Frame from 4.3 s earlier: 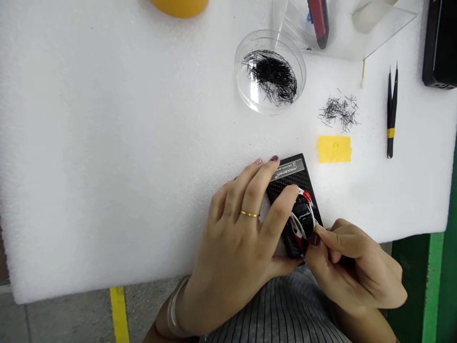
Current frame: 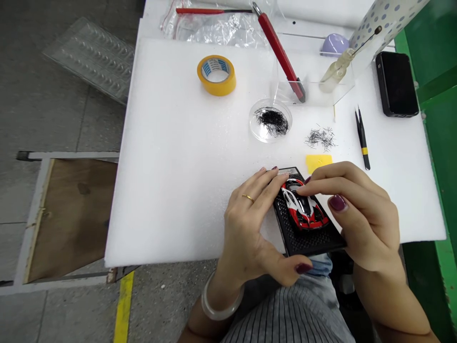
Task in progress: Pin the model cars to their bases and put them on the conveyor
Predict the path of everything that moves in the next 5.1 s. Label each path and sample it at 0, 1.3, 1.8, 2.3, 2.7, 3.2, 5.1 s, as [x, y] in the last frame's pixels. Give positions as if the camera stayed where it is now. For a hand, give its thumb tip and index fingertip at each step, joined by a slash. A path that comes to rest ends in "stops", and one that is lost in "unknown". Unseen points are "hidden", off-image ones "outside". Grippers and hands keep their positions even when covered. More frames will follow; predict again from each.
red and white model car on black base: [303, 210] [384, 301] hidden hidden [363, 294] outside outside
left hand: [319, 270]/[290, 176] [368, 333]/[310, 245] [352, 330]/outside outside/[293, 284] [349, 341]/[289, 246] [304, 213]/[298, 189] [292, 240]/[286, 237]
right hand: [331, 195]/[302, 192] [372, 264]/[368, 240] [387, 285]/[394, 272] [389, 310]/[373, 265] [358, 259]/[345, 235] outside outside/[445, 273]

